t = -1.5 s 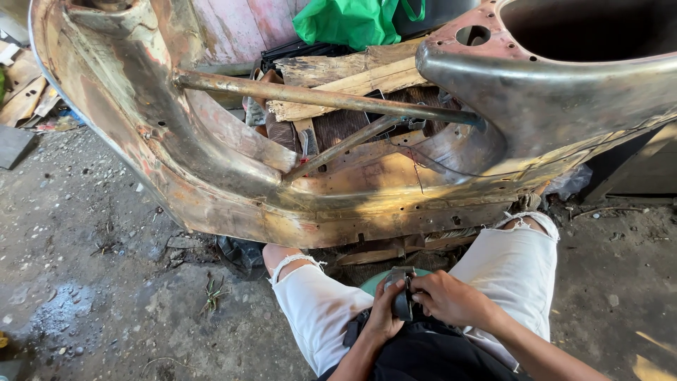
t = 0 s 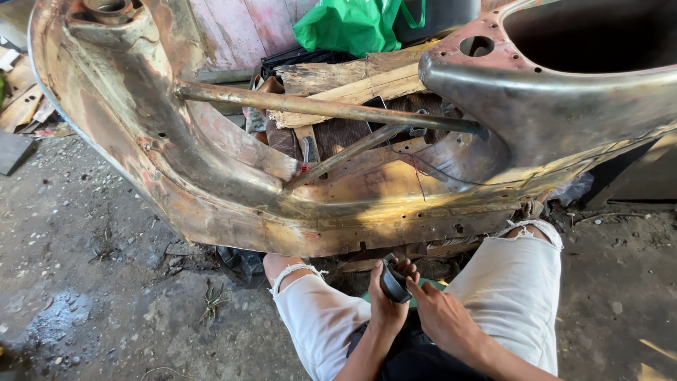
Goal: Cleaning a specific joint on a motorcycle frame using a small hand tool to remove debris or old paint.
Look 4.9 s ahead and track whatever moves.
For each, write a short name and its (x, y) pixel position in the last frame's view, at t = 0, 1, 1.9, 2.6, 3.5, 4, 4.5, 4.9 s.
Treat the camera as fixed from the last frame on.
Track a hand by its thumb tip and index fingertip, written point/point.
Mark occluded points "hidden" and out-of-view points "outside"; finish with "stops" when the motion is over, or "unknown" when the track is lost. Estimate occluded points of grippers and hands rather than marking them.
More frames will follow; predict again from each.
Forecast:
round metal housing part: (395, 282) (393, 280) (402, 295) (406, 310) (402, 293) (401, 304) (397, 305) (396, 293)
thin flat scraper blade: (407, 283) (409, 283) (412, 293) hidden (415, 295) (413, 296) stops
left hand: (379, 264)/(395, 260) (378, 264)/(393, 261) (389, 277)/(403, 275) (396, 290)/(413, 291) (388, 274)/(404, 273) (388, 282)/(406, 281) (385, 285)/(402, 282) (383, 275)/(398, 273)
right hand: (422, 305)/(410, 279) (422, 303)/(414, 287) (425, 309)/(413, 299) (424, 327)/(419, 320) (427, 310)/(414, 294) unknown

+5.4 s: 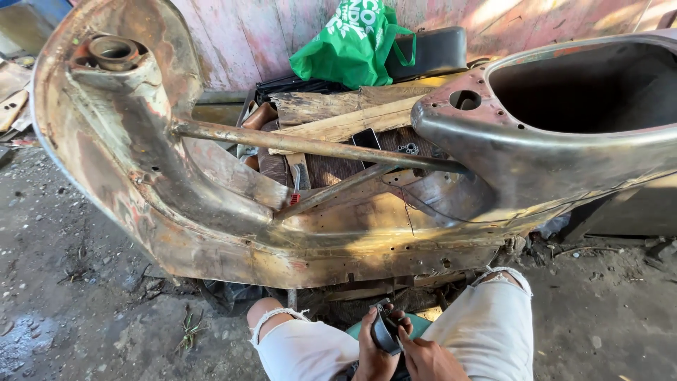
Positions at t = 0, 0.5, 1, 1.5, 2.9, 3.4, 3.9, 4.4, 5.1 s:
round metal housing part: (385, 330) (388, 334) (388, 333) (386, 334) (393, 343) (398, 344) stops
thin flat scraper blade: (399, 332) (402, 337) (401, 328) (399, 333) (408, 346) (436, 363) (411, 347) (412, 340) (420, 346)
left hand: (373, 311)/(389, 307) (380, 314)/(395, 311) (379, 312)/(397, 312) (377, 313)/(393, 312) (387, 323)/(405, 320) (394, 325)/(409, 322) (392, 322)/(410, 322) (390, 316)/(409, 317) (395, 320)/(413, 320)
right hand: (410, 353)/(401, 331) (409, 356)/(402, 338) (403, 350)/(402, 328) (407, 359)/(402, 342) (420, 354)/(415, 357) (419, 346)/(409, 350) (422, 353)/(411, 354) (420, 340)/(420, 340) (428, 350)/(422, 353)

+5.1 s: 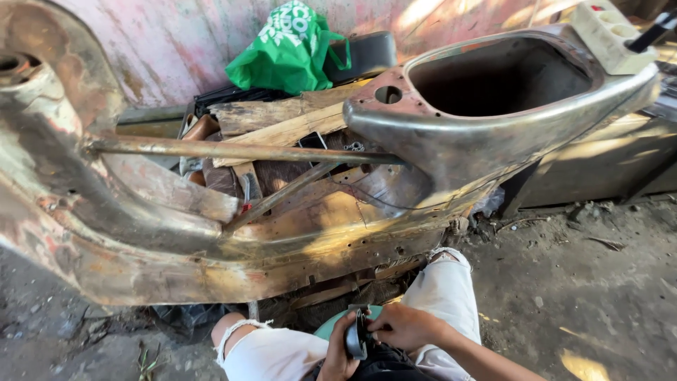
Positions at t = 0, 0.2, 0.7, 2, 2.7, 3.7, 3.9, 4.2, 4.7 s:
round metal housing part: (358, 334) (356, 332) (355, 334) (335, 321) (336, 324) (339, 326) stops
thin flat scraper blade: (372, 333) (367, 324) (364, 328) (349, 329) (348, 329) (356, 326) stops
left hand: (351, 315)/(368, 312) (350, 312)/(365, 307) (347, 314)/(364, 310) (321, 307)/(335, 301) (325, 307)/(340, 302) (329, 308)/(347, 303) (328, 308)/(347, 303) (326, 309)/(345, 304) (332, 310)/(350, 304)
right hand: (379, 335)/(375, 339) (373, 333)/(358, 318) (373, 334)/(366, 331) (364, 352)/(352, 336) (365, 353)/(351, 336) (369, 337)/(354, 321) (364, 340)/(349, 327) (367, 346)/(350, 330) (370, 342)/(353, 324)

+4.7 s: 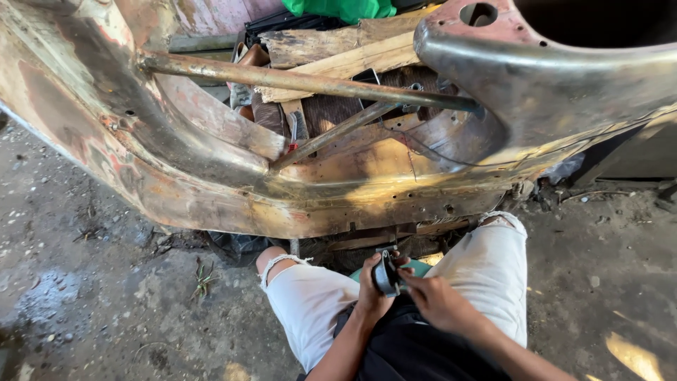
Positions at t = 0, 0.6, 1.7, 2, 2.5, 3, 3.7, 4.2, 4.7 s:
round metal housing part: (385, 274) (386, 278) (394, 287) (393, 284) (386, 284) (388, 284) (392, 292) (387, 284) (380, 276)
thin flat scraper blade: (402, 279) (403, 280) (409, 285) (411, 284) (405, 288) (407, 289) (411, 293) (407, 285) (395, 274)
left hand: (377, 257)/(396, 254) (380, 261)/(399, 257) (393, 269)/(409, 267) (391, 265)/(410, 264) (381, 264)/(401, 262) (383, 266)/(401, 263) (394, 275)/(408, 270) (384, 265)/(402, 263) (370, 259)/(390, 257)
right hand: (414, 293)/(398, 273) (415, 292)/(397, 278) (416, 294)/(409, 298) (419, 292)/(405, 288) (413, 296)/(394, 285) (413, 295)/(395, 287) (422, 302)/(403, 299) (415, 292)/(398, 288) (407, 294)/(391, 281)

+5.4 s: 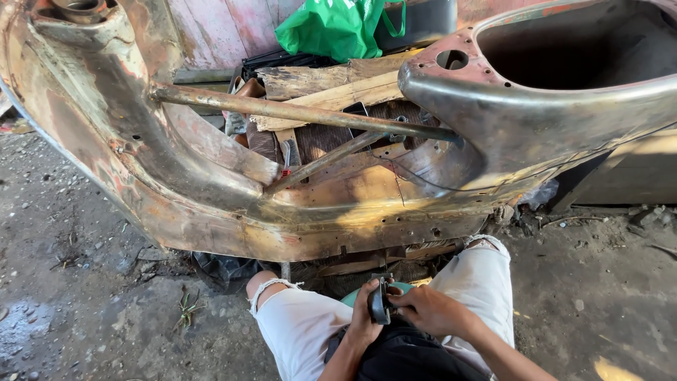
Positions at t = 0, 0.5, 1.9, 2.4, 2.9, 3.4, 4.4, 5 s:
thin flat scraper blade: (395, 305) (395, 301) (399, 300) (415, 299) (413, 301) (408, 299) (413, 302) (421, 296)
right hand: (407, 311)/(389, 303) (410, 311)/(391, 306) (406, 307)/(398, 304) (408, 304)/(401, 298) (403, 306)/(397, 301) (407, 307)/(398, 301) (410, 310)/(404, 315) (412, 302)/(404, 292)

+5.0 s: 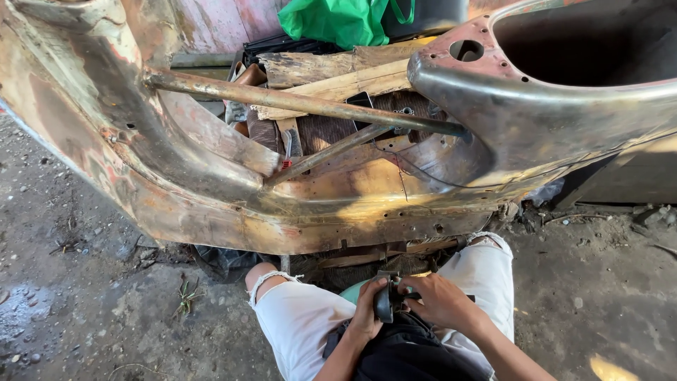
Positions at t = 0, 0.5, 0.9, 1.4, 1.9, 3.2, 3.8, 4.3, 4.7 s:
thin flat scraper blade: (421, 296) (423, 292) (428, 285) (430, 281) (429, 277) (430, 286) (410, 277) stops
left hand: (381, 281)/(393, 281) (382, 279)/(394, 275) (381, 279)/(397, 277) (379, 276)/(394, 279) (380, 276)/(396, 278) (390, 283)/(401, 281) (376, 278)/(398, 277) (371, 279)/(394, 276) (368, 278)/(394, 276)
right hand: (412, 302)/(404, 292) (408, 296)/(403, 285) (403, 295)/(403, 290) (408, 282)/(405, 281) (408, 280)/(407, 277) (407, 282)/(409, 278) (405, 283)/(406, 274) (404, 283)/(403, 274) (406, 281)/(409, 278)

